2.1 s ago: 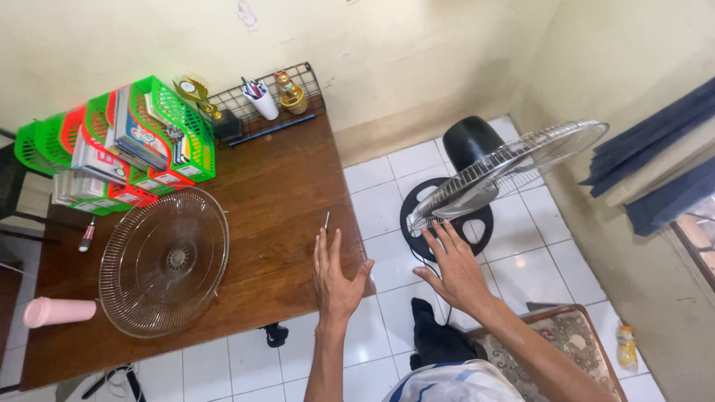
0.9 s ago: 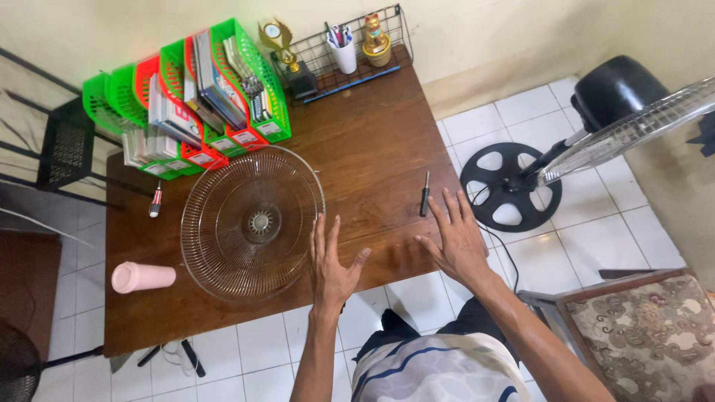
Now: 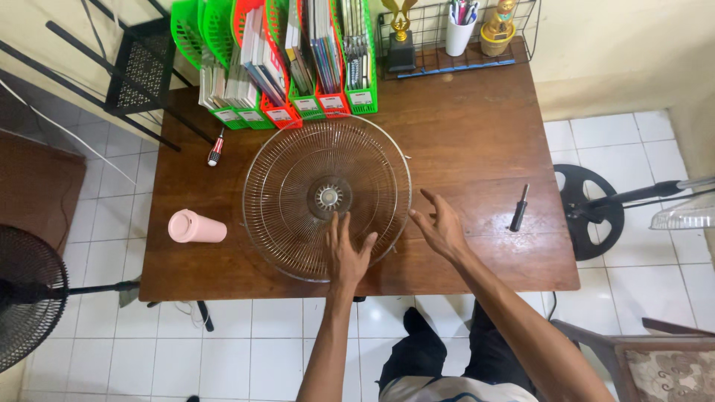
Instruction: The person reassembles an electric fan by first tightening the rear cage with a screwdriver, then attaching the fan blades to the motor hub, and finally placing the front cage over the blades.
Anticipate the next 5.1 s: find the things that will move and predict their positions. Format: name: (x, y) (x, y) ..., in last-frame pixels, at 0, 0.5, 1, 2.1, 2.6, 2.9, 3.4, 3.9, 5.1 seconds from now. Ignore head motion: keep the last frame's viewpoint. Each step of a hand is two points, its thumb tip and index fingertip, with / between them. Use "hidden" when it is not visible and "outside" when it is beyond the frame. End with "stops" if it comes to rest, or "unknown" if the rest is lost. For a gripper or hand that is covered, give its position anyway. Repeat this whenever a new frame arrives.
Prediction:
round chrome front fan cage: (327, 199) (339, 193) (347, 199) (492, 161) (587, 184) (645, 203) outside outside outside
left hand: (374, 235)/(345, 215) (379, 217)/(352, 199) (386, 231)/(360, 210) (382, 218)/(359, 207) (453, 230)/(459, 215) (497, 244)/(499, 226) (549, 257)/(551, 240) (572, 224)/(570, 208) (665, 199)/(664, 177)
right hand: (412, 212)/(425, 190) (409, 197)/(412, 194) (421, 211)/(414, 205) (577, 268)/(583, 248) (674, 316)/(678, 293) outside outside outside outside

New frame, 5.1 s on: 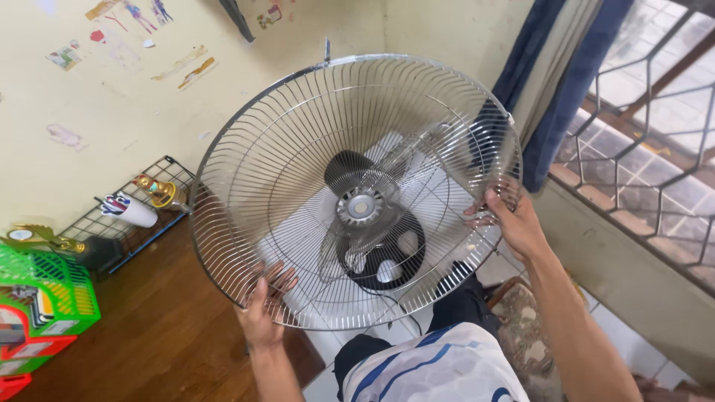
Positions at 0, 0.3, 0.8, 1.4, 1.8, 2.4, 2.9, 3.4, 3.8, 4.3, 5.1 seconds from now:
round chrome front fan cage: (357, 195) (344, 188) (330, 206) (399, 235) (413, 231) (458, 221) (463, 215) (478, 187) (501, 182) (540, 191) (473, 184)
left hand: (263, 280)/(261, 262) (259, 298)/(250, 277) (239, 386)/(239, 330) (343, 358)/(334, 337) (361, 338)/(353, 320) (401, 301)/(393, 293) (411, 268)/(404, 256) (435, 227)/(420, 213) (465, 213)/(464, 196) (497, 213)/(451, 186) (360, 283)/(331, 290)
right hand: (489, 191)/(485, 185) (477, 171)/(463, 166) (473, 171)/(449, 155) (491, 200)/(476, 191) (490, 191)/(480, 188) (517, 188)/(526, 166) (505, 211)/(518, 185) (494, 282)/(480, 259) (550, 259)/(560, 250) (665, 197)/(647, 188) (585, 128)/(570, 144)

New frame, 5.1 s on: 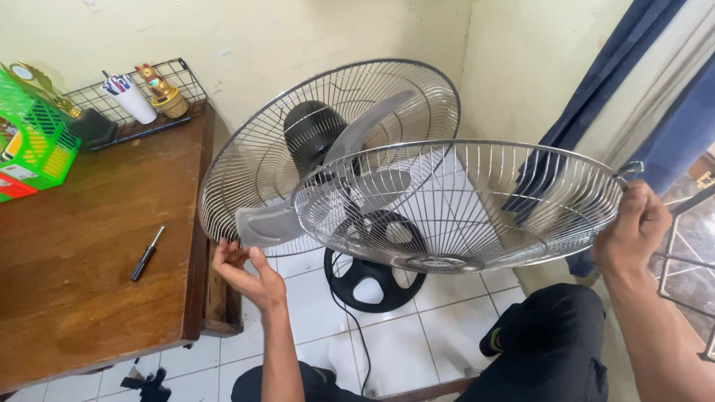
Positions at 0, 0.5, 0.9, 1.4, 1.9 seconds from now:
round chrome front fan cage: (458, 208) (390, 200) (351, 199) (366, 191) (373, 235)
left hand: (255, 248)/(226, 241) (230, 230)/(221, 215) (222, 262)/(230, 239) (218, 253)/(214, 236) (328, 229)/(299, 213)
right hand: (641, 190)/(612, 207) (551, 163)/(531, 180) (516, 164)/(492, 175) (519, 180)/(493, 171) (451, 199)/(484, 158)

